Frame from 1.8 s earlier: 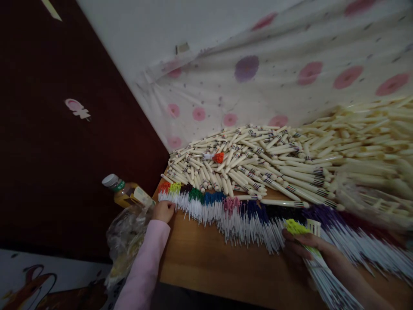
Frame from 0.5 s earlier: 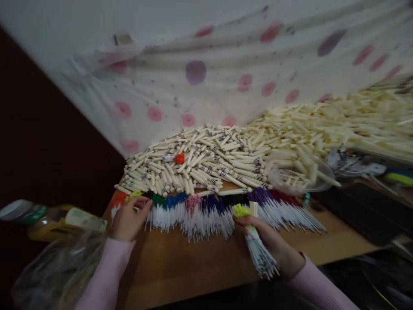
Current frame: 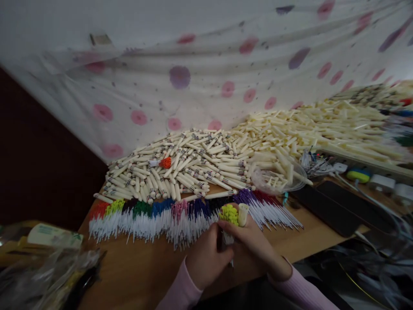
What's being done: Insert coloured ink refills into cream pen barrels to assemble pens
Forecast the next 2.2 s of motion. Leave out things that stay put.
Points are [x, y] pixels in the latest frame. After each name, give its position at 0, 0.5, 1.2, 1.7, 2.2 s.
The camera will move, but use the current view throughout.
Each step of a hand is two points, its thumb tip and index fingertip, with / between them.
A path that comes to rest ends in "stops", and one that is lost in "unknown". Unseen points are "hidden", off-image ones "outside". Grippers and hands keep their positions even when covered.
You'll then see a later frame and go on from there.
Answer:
bundle of yellow-tipped refills: [229, 226] [224, 238] [211, 256] [188, 265] hidden
cream slotted pen barrel: [243, 214] [239, 225] [234, 257] [202, 290] [201, 276]
right hand: [219, 222]/[222, 213] [225, 220]/[219, 217] [213, 237]/[209, 240] [187, 267]/[180, 255] [186, 260]/[202, 276]

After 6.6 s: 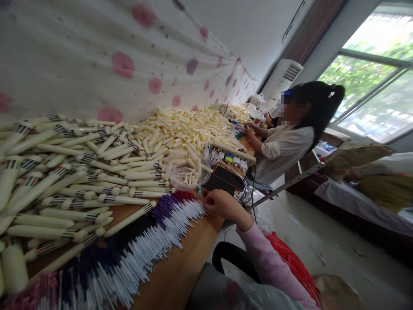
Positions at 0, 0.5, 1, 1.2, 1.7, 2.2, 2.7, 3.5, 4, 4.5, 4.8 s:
red-tipped ink refill: hidden [165, 273] outside outside outside outside outside hidden hidden hidden hidden
right hand: [208, 205]/[207, 209] outside/[159, 300] outside outside outside outside outside outside [149, 309]/outside outside [148, 309]/outside

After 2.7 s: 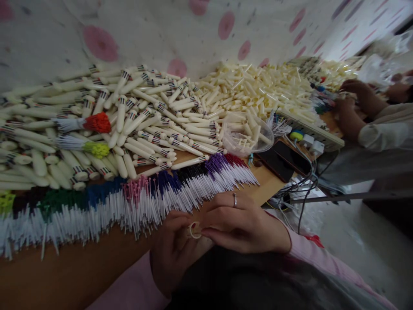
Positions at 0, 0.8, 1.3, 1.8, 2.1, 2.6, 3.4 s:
left hand: [194, 230]/[191, 226] [189, 225]/[189, 223] [186, 225]/[192, 227] [185, 224]/[190, 232] [186, 224]/[190, 232] [188, 227]/[193, 237] [184, 225]/[192, 231]
right hand: [204, 235]/[198, 230] [203, 226]/[197, 226] [208, 225]/[200, 227] [204, 225]/[201, 226] [206, 224]/[202, 227] [207, 220]/[209, 228] [207, 227]/[205, 230]

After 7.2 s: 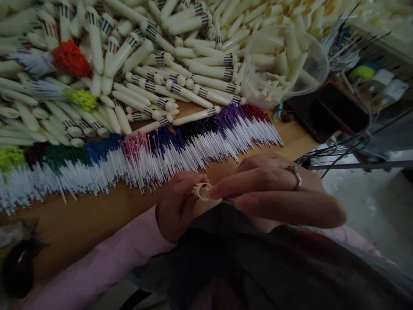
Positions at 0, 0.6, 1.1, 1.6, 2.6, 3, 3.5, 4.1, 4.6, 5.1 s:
cream slotted pen barrel: [202, 190] [206, 185] [207, 186] [202, 181] [200, 171] [200, 168] [203, 175] [199, 181] [206, 184] [201, 179]
purple-tipped ink refill: [227, 200] [223, 179] [216, 181] hidden hidden hidden hidden hidden hidden hidden
left hand: [200, 195]/[208, 177] [200, 192]/[211, 175] [202, 190]/[214, 176] [204, 190]/[204, 173] [192, 179]/[198, 174] [189, 178]/[197, 172] [189, 180]/[202, 177] [189, 186]/[195, 178] [191, 187]/[200, 177] [193, 184]/[197, 175]
right hand: [226, 208]/[223, 203] [225, 181]/[224, 182] [232, 178]/[216, 183] [218, 177]/[217, 172] [210, 170]/[202, 169] [213, 165]/[203, 163] unknown

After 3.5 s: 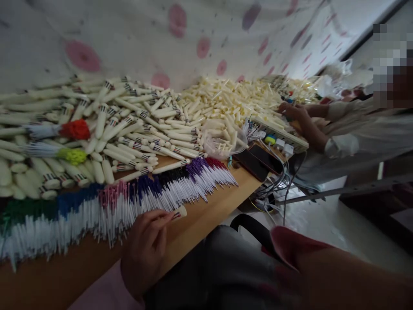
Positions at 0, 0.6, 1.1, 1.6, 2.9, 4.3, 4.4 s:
cream slotted pen barrel: [176, 214] [172, 221] [178, 223] [174, 219] [173, 228] [162, 220] [162, 221]
dark-tipped ink refill: hidden hidden hidden [195, 186] [172, 222] [175, 216] [174, 218]
left hand: [163, 221]/[174, 216] [162, 228]/[168, 218] [165, 229]/[173, 217] [167, 226]/[171, 215] [168, 229]/[176, 217] [152, 220]/[160, 216] [151, 220]/[158, 216]

